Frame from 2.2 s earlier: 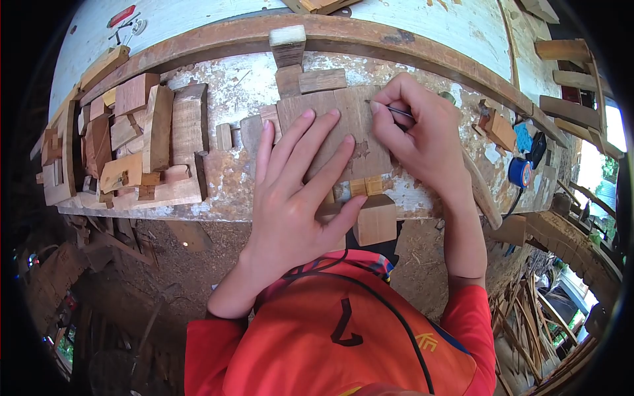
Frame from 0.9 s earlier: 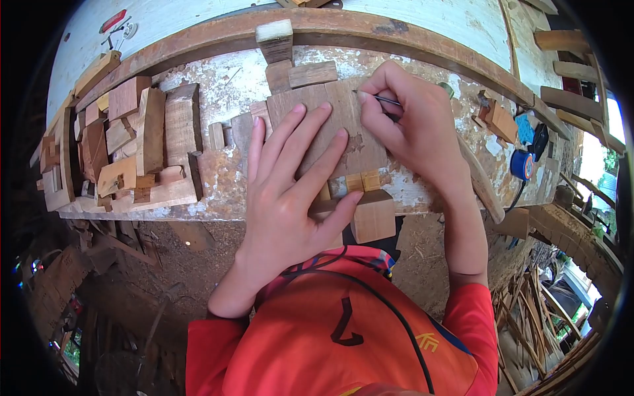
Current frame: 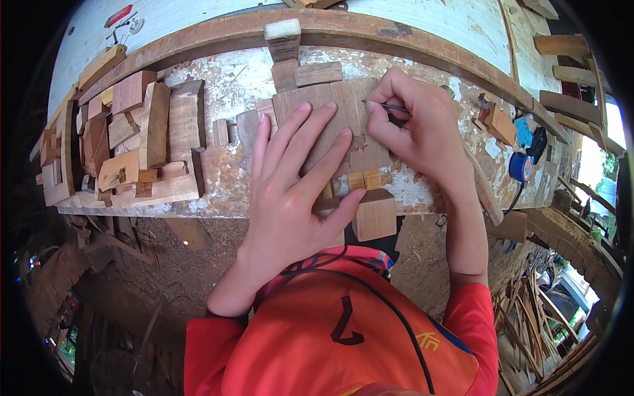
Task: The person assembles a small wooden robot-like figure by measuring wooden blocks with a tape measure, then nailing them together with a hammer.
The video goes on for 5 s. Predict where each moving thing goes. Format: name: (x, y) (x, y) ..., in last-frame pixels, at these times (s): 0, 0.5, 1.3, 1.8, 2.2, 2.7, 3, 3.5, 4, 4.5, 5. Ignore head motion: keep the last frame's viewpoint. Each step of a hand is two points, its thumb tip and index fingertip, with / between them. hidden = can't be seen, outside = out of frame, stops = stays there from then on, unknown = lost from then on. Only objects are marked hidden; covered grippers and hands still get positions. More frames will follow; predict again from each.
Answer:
steel nail: (386, 106) (389, 97) (372, 105) (373, 103) (374, 109) (373, 102) (373, 100) (378, 101) (380, 103) (391, 106) (384, 106)
right hand: (372, 110)/(383, 104) (373, 105)/(384, 100) (356, 110)/(366, 101) (355, 108)/(366, 100) (357, 116)/(368, 105) (357, 102)/(365, 98) (358, 100)/(366, 96) (358, 105)/(369, 98) (360, 106)/(373, 100) (371, 106)/(380, 102) (365, 108)/(374, 103)

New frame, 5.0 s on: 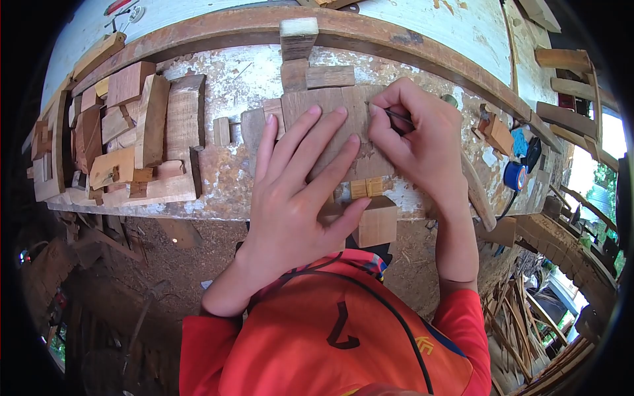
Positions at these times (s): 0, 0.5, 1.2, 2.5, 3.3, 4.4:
steel nail: (391, 113) (391, 106) (396, 112) (469, 124) hidden (256, 134)
claw hammer with wooden handle: (469, 170) (469, 170) (469, 170) (463, 159) (502, 233) (476, 175)
left hand: (351, 201)/(357, 145) (350, 202)/(356, 143) (350, 201)/(356, 145) (351, 200)/(360, 145) (472, 123)/(469, 115) (273, 132)/(279, 147)
right hand: (374, 114)/(384, 110) (375, 106)/(385, 105) (378, 114)/(390, 111) (447, 161)/(468, 149) (516, 233)/(500, 218) (483, 168)/(463, 156)

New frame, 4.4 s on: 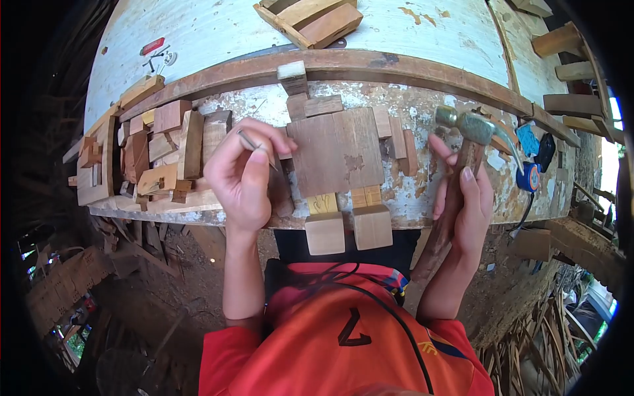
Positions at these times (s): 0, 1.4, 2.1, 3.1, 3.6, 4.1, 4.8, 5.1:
steel nail: (257, 150) (332, 122) (337, 123) (336, 122) (337, 121) (337, 121) (345, 122) (347, 116)
claw hammer with wooden handle: (464, 173) (444, 155) (440, 157) stops
left hand: (267, 148)/(275, 159) (334, 127)/(336, 118) (335, 131)/(339, 121) (335, 131)/(338, 121) (337, 130)/(335, 122) (337, 130)/(335, 121) (339, 130)/(341, 121) (340, 127)/(341, 119)
right hand: (469, 165)/(450, 157) (455, 141)/(432, 136) (453, 139)/(430, 135) stops

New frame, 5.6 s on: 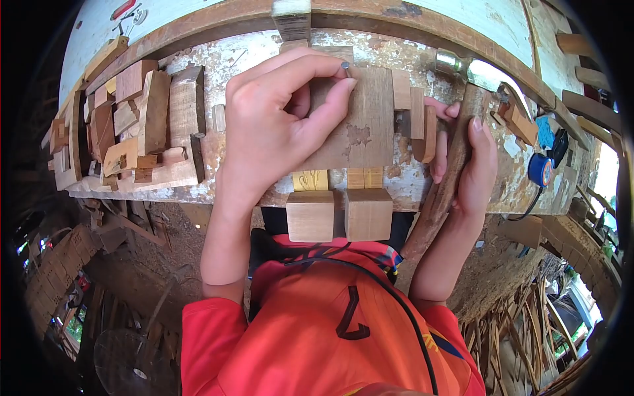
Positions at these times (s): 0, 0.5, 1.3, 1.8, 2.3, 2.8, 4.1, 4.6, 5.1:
steel nail: (346, 69) (347, 70) (354, 75) (359, 78) (357, 78) (360, 77) (347, 74) (354, 74) (361, 73)
claw hammer with wooden handle: (463, 140) (462, 139) (446, 162) (457, 174) (486, 177) (495, 171) (431, 158) (430, 159) (532, 180)
left hand: (340, 83)/(341, 73) (340, 84)/(342, 75) (352, 93)/(351, 79) (348, 93)/(347, 80) (350, 93)/(348, 82) (350, 91)/(351, 79) (343, 89)/(342, 79) unknown
right hand: (478, 115)/(446, 105) (479, 116)/(448, 107) (436, 198)/(437, 134) (435, 208)/(423, 136) (444, 205)/(432, 126) (460, 190)/(440, 124) (442, 139)/(409, 123) (437, 140)/(410, 129) (536, 192)/(499, 108)

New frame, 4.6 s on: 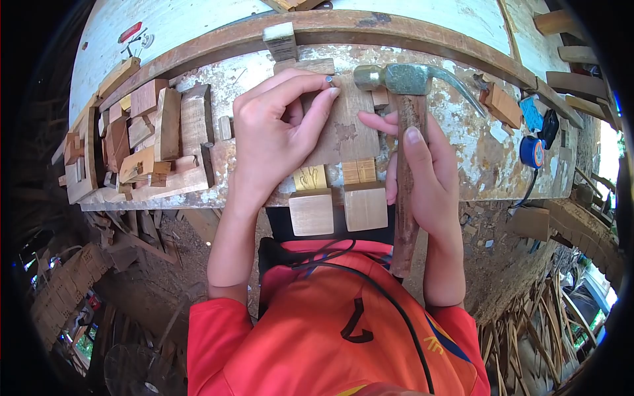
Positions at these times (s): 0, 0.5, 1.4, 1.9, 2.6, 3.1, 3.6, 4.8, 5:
steel nail: (335, 80) (340, 79) (344, 85) (343, 84) (345, 84) (346, 87) (344, 93) (333, 80) (333, 80)
claw hammer with wooden handle: (409, 145) (487, 133) (427, 144) (420, 136) (430, 138) (415, 140) (400, 138) stops
right hand: (411, 126)/(389, 121) (484, 136)/(450, 83) (429, 170)/(415, 97) (418, 173)/(412, 106) (422, 177)/(416, 114) (421, 162)/(407, 99) (407, 123)/(384, 97) (404, 118)/(382, 101) (405, 118)/(383, 100)

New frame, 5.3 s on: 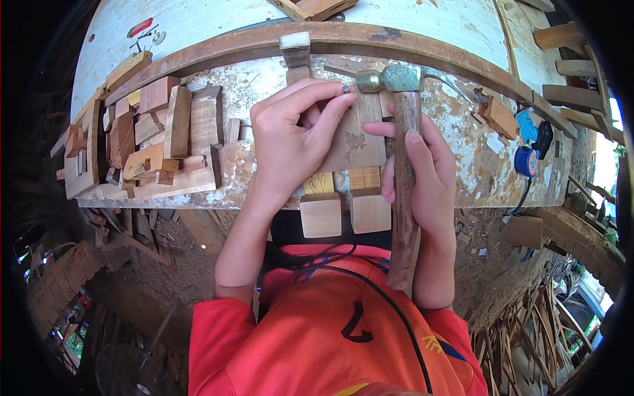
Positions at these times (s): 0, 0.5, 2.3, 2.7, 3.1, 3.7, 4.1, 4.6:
steel nail: (347, 89) (349, 89) (347, 87) (348, 87) (361, 93) (361, 94) (360, 95) hidden
claw hammer with wooden handle: (405, 147) (405, 147) hidden (406, 148) (467, 155) (416, 155) (443, 158) (415, 163)

